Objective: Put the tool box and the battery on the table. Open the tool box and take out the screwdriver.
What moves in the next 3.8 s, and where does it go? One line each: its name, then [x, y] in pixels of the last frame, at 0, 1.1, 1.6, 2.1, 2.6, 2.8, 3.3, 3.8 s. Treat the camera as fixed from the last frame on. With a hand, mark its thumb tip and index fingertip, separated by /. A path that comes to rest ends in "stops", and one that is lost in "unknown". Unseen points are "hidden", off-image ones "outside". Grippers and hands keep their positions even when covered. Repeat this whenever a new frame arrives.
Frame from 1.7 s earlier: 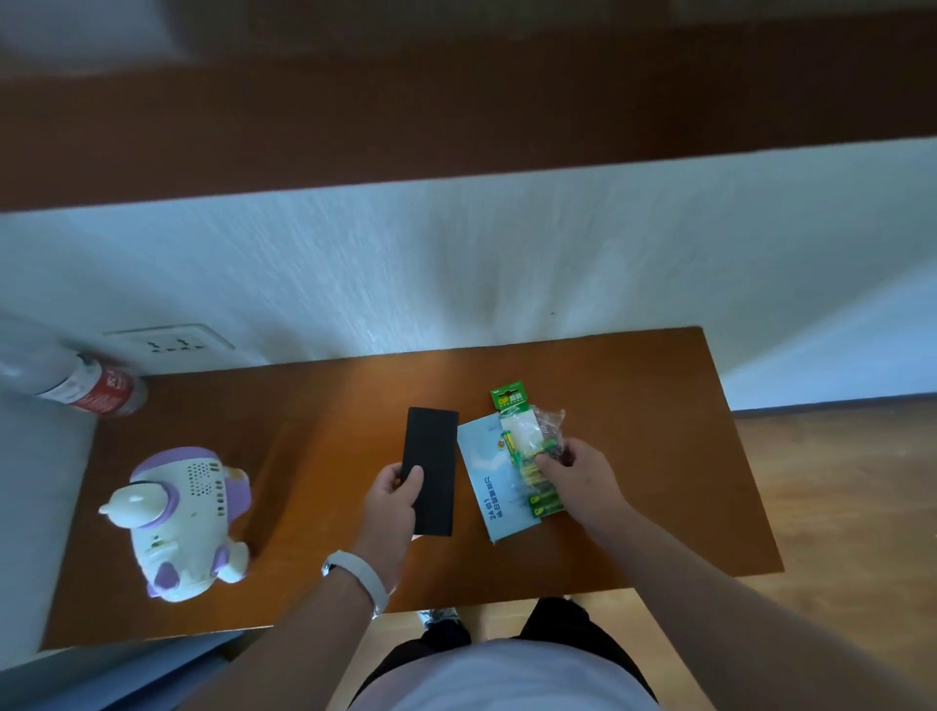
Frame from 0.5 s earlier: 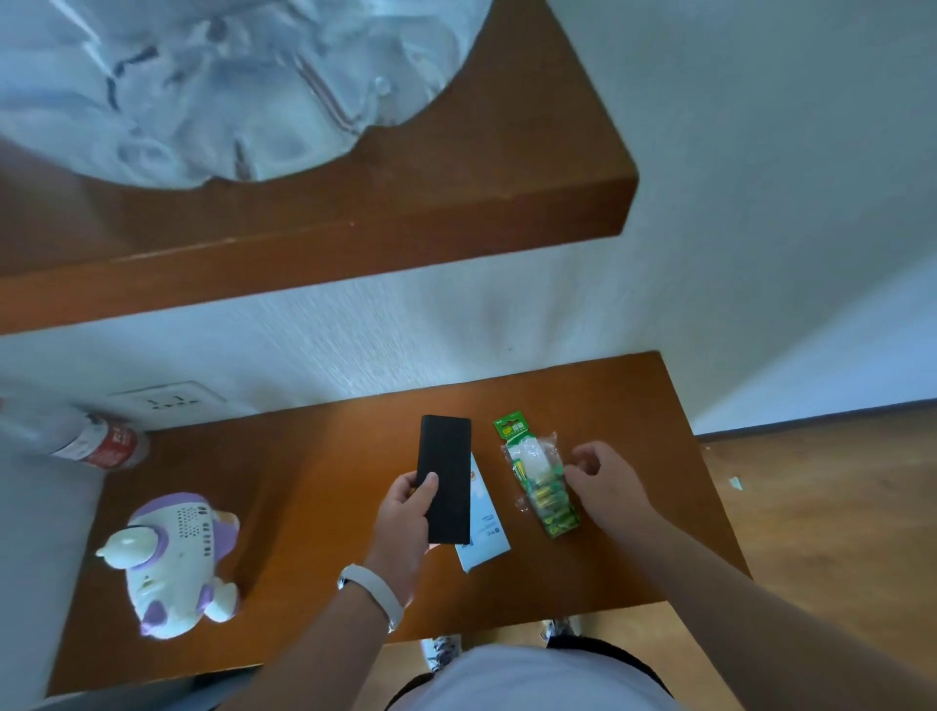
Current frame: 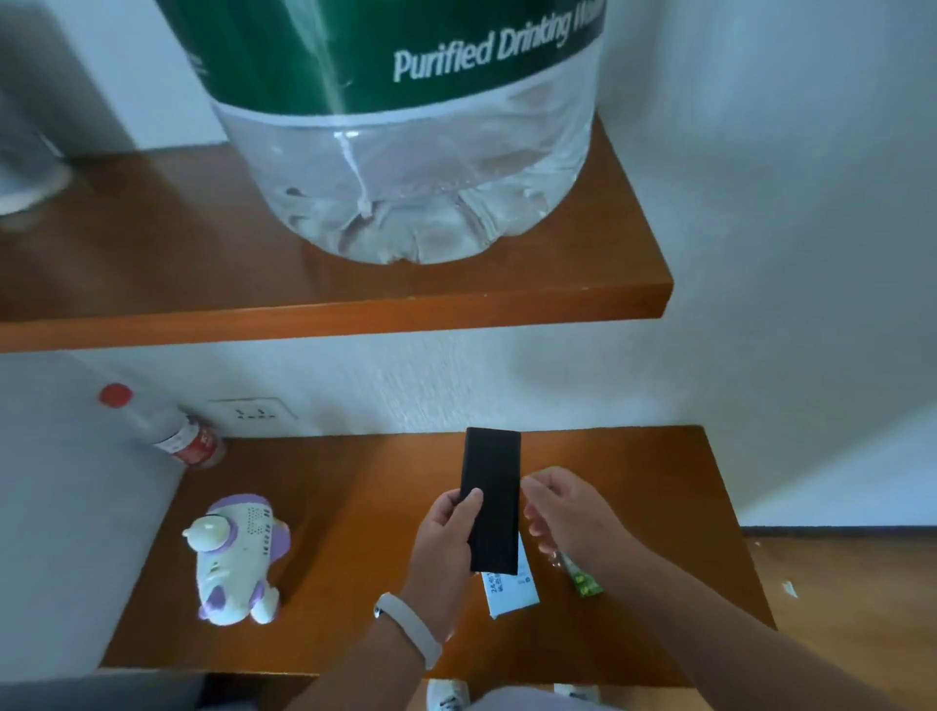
black tool box cover: [492, 500] [459, 531] [461, 552] [426, 491] [428, 515] [430, 510] [398, 497] [448, 486]
black screwdriver bit tray: hidden hidden [440, 461] [365, 436] [349, 503] [353, 504] [324, 497] [369, 478]
left hand: [480, 493]/[489, 501] [436, 486]/[450, 501] [435, 502]/[440, 490] [387, 479]/[378, 458] [348, 482]/[350, 465] [355, 482]/[361, 468] [330, 473]/[331, 463] [361, 458]/[365, 448]
right hand: [522, 479]/[517, 495] [453, 487]/[450, 500] [445, 510]/[447, 488] [449, 512]/[456, 527] [461, 517]/[467, 517] [459, 512]/[467, 509] [436, 486]/[434, 485] [481, 477]/[481, 478]

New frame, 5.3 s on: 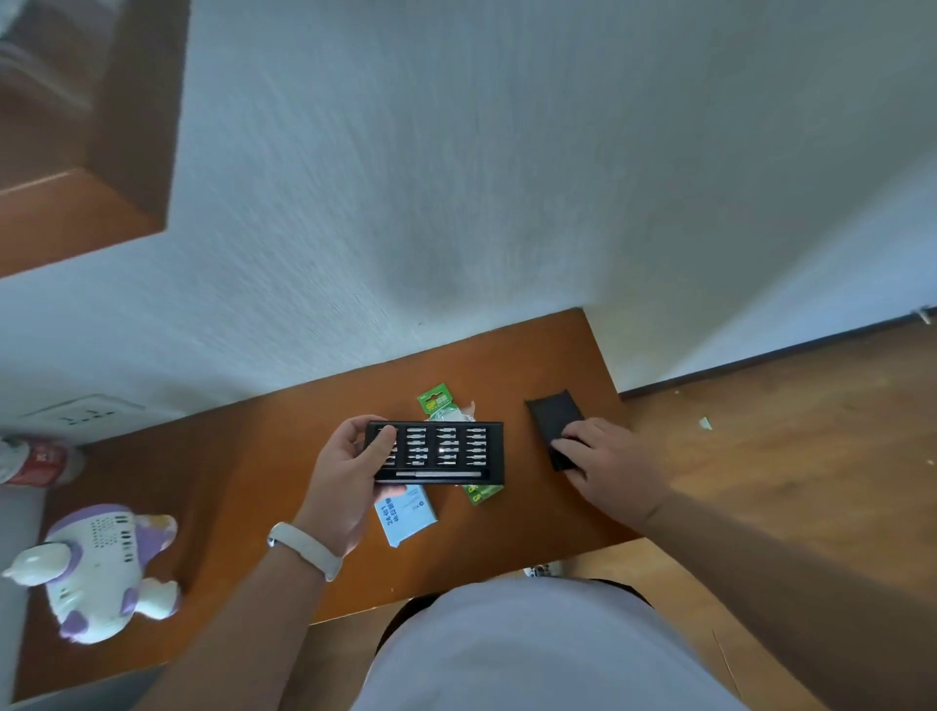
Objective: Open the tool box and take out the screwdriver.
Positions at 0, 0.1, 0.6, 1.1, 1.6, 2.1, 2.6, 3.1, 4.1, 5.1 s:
black tool box cover: [559, 428] [558, 428] [554, 426] [544, 449] stops
black screwdriver bit tray: [435, 452] [442, 454] [440, 457] [465, 438] [355, 430] [217, 467] [127, 493] [111, 517] [208, 492] [188, 487]
silver screwdriver handle: [439, 474] [446, 476] [445, 479] [461, 462] [361, 462] [185, 475] [97, 494] [79, 509] [179, 478] [158, 477]
left hand: [389, 431]/[390, 430] [394, 435]/[394, 432] [390, 438]/[390, 435] [411, 404]/[416, 403] [335, 427]/[332, 402] [220, 464]/[205, 440] [137, 483]/[119, 457] [123, 501]/[101, 475] [218, 482]/[211, 455] [194, 476]/[193, 446]
right hand: [571, 465]/[561, 445] [573, 471]/[560, 447] [557, 477]/[550, 454] [486, 396]/[481, 410] [376, 397]/[359, 391] [244, 448]/[236, 438] [131, 467]/[136, 459] [127, 487]/[126, 479] [211, 473]/[220, 466] [204, 460]/[205, 451]

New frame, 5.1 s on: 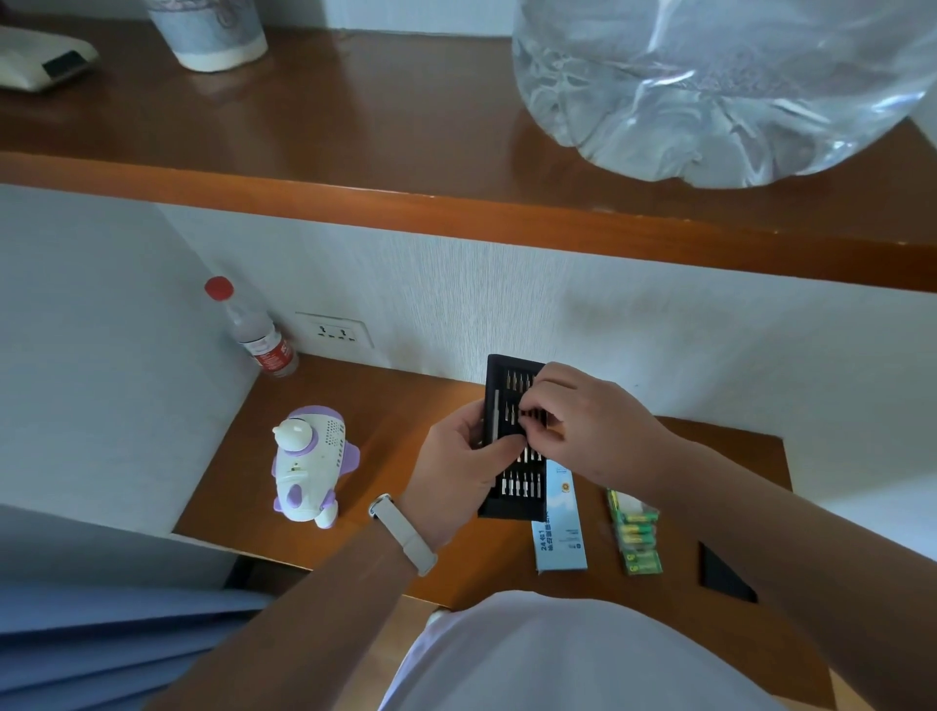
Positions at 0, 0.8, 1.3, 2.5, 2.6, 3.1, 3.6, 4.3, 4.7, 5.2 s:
black screwdriver bit tray: [514, 437] [510, 443] [516, 457] [515, 442] [513, 438] [517, 437] [534, 441] [560, 444] [564, 441] [562, 451]
silver screwdriver handle: [495, 418] [489, 425] [498, 435] [495, 422] [492, 418] [495, 419] [509, 437] [536, 462] [541, 466] [539, 473]
left hand: [527, 431]/[529, 407] [521, 440]/[522, 418] [524, 453]/[529, 428] [525, 441]/[529, 414] [520, 437]/[524, 412] [524, 439]/[522, 411] [531, 430]/[504, 381] [547, 424]/[529, 399] [551, 422]/[535, 403] [548, 432]/[534, 412]
right hand: [526, 422]/[526, 414] [525, 434]/[522, 427] [522, 432]/[524, 432] [546, 418]/[546, 423] [554, 418]/[555, 421] [556, 421]/[537, 436] [537, 417]/[519, 413] [559, 419]/[546, 420] [563, 419]/[549, 423] [563, 428]/[552, 433]

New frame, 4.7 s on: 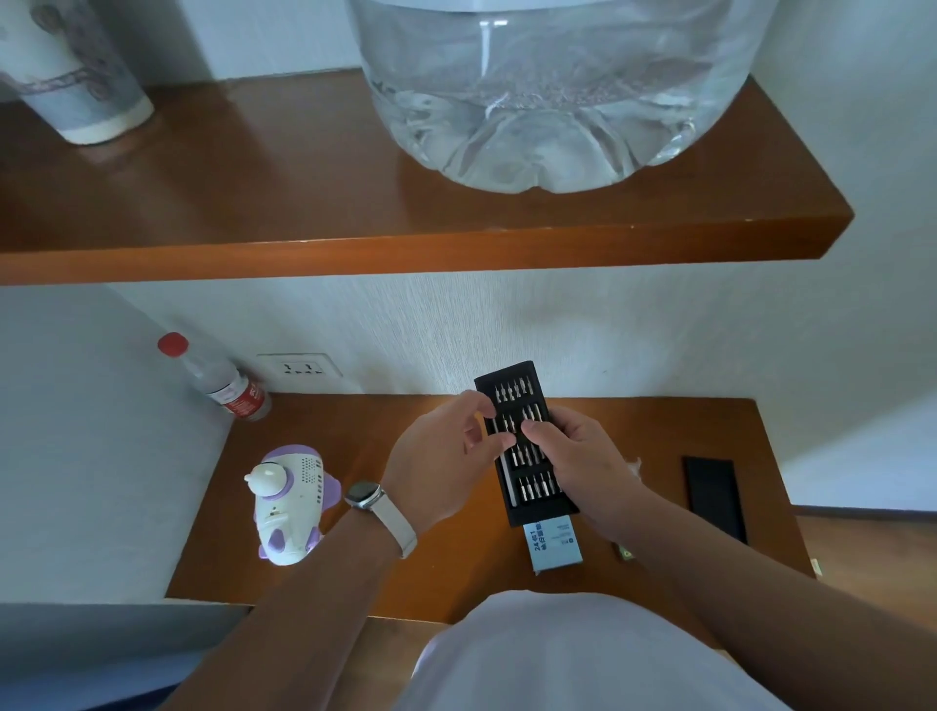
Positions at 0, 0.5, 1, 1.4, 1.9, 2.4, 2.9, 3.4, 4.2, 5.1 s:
black screwdriver bit tray: [526, 443] [526, 453] [517, 451] [490, 473] [463, 490] [462, 495] [460, 486] stops
silver screwdriver handle: [507, 472] [506, 479] [491, 466] [436, 461] [388, 504] [374, 523] [378, 528] [382, 516] [356, 534] [393, 539]
left hand: [509, 427]/[494, 409] [508, 437]/[493, 420] [500, 440]/[484, 419] [432, 434]/[438, 434] [386, 474]/[393, 470] [375, 489]/[383, 484] [382, 496]/[389, 493] [387, 487]/[396, 478] [371, 495]/[378, 491] [396, 503]/[408, 501]
right hand: [521, 422]/[509, 428] [522, 431]/[513, 437] [516, 428]/[504, 434] [486, 457]/[483, 472] [458, 478]/[462, 492] [464, 482]/[484, 492] [472, 501]/[454, 491] [445, 469]/[432, 467] [388, 476]/[378, 479] [418, 496]/[415, 498]

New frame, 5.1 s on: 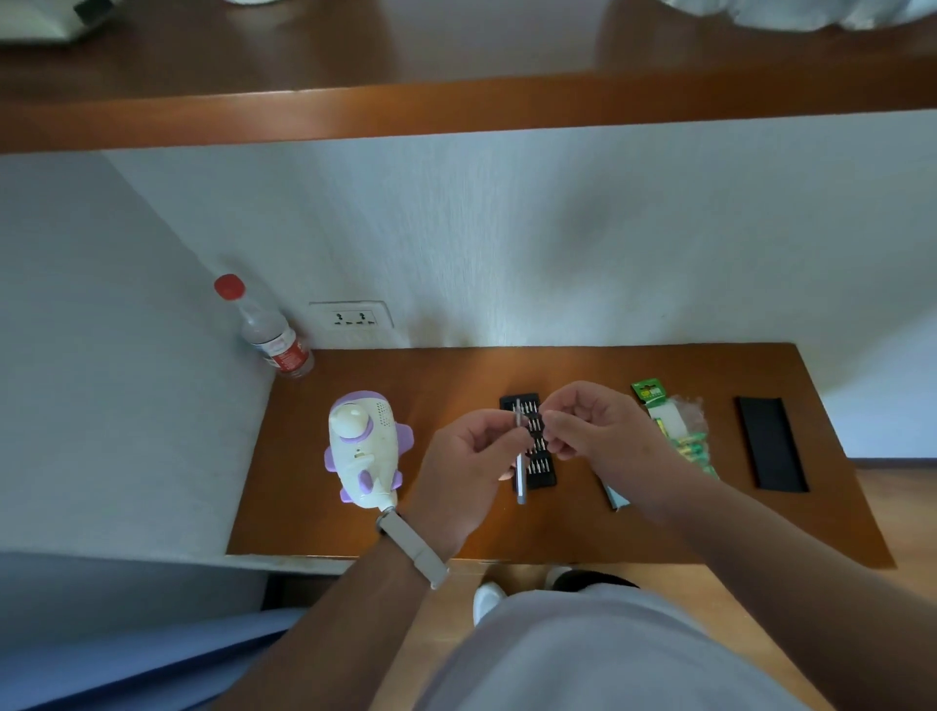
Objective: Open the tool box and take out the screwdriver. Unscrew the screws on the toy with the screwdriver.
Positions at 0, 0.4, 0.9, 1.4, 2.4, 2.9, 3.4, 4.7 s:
silver screwdriver handle: [521, 459] [525, 438] [461, 436] [391, 402] [387, 422] [400, 428] [412, 396] [609, 334]
small metal screwdriver bit: [518, 410] [483, 404] [428, 418] [369, 384] [361, 397] [380, 407] [384, 366] [514, 335]
white and purple toy: [365, 449] [365, 449] [365, 449] [365, 449] [355, 445] [355, 444] [360, 412] [417, 342]
left hand: [522, 424]/[532, 422] [510, 405]/[509, 421] [438, 419]/[442, 433] [310, 427]/[308, 426] [329, 447]/[371, 437] [332, 436]/[373, 423] [345, 401]/[366, 403] [433, 328]/[364, 318]
right hand: [543, 417]/[539, 420] [521, 428]/[524, 444] [462, 444]/[467, 460] [401, 407]/[392, 426] [384, 419]/[376, 431] [395, 421]/[384, 431] [413, 395]/[396, 409] [589, 353]/[585, 359]

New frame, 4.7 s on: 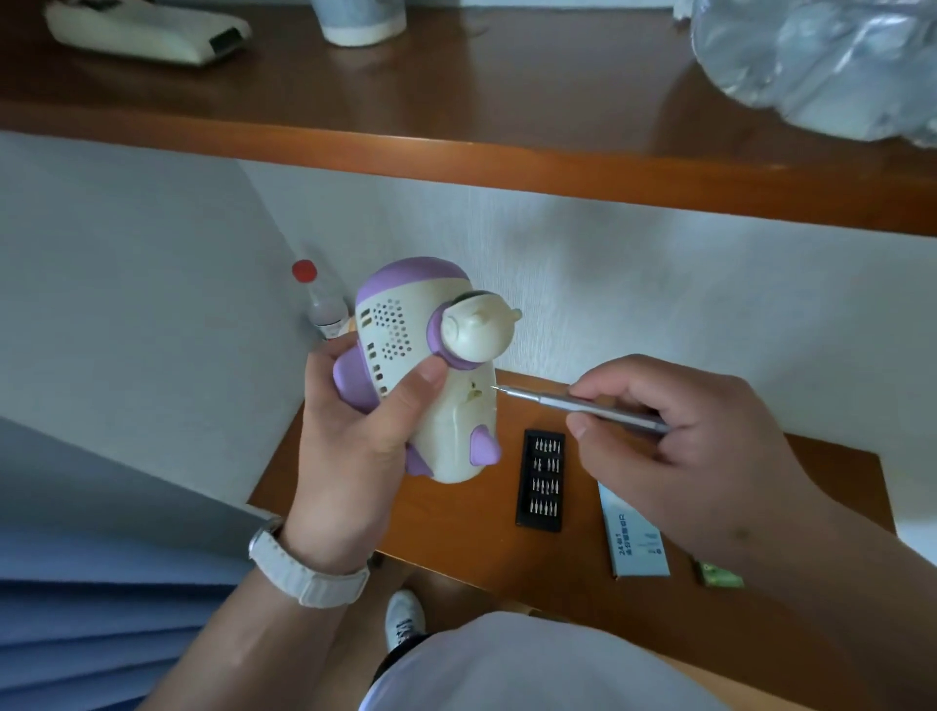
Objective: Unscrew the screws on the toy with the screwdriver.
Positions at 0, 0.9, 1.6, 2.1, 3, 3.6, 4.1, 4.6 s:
silver screwdriver handle: [597, 410] [604, 411] [648, 418] [666, 426] [662, 437] [666, 439] [679, 436] [693, 433]
small metal screwdriver bit: [504, 388] [511, 393] [557, 404] [583, 414] [587, 430] [589, 428] [601, 429] [614, 425]
white and purple toy: [426, 368] [446, 369] [487, 372] [511, 380] [518, 397] [518, 396] [534, 399] [542, 392]
left hand: [432, 362]/[388, 334] [460, 372]/[396, 331] [512, 373]/[431, 323] [546, 394]/[453, 329] [555, 416]/[467, 350] [554, 408]/[465, 349] [574, 402]/[481, 345] [584, 401]/[487, 335]
right hand: [573, 424]/[567, 428] [574, 419]/[579, 432] [630, 426]/[635, 452] [639, 427]/[652, 451] [629, 433]/[654, 449] [633, 425]/[710, 477] [641, 441]/[676, 449] [661, 431]/[690, 457]

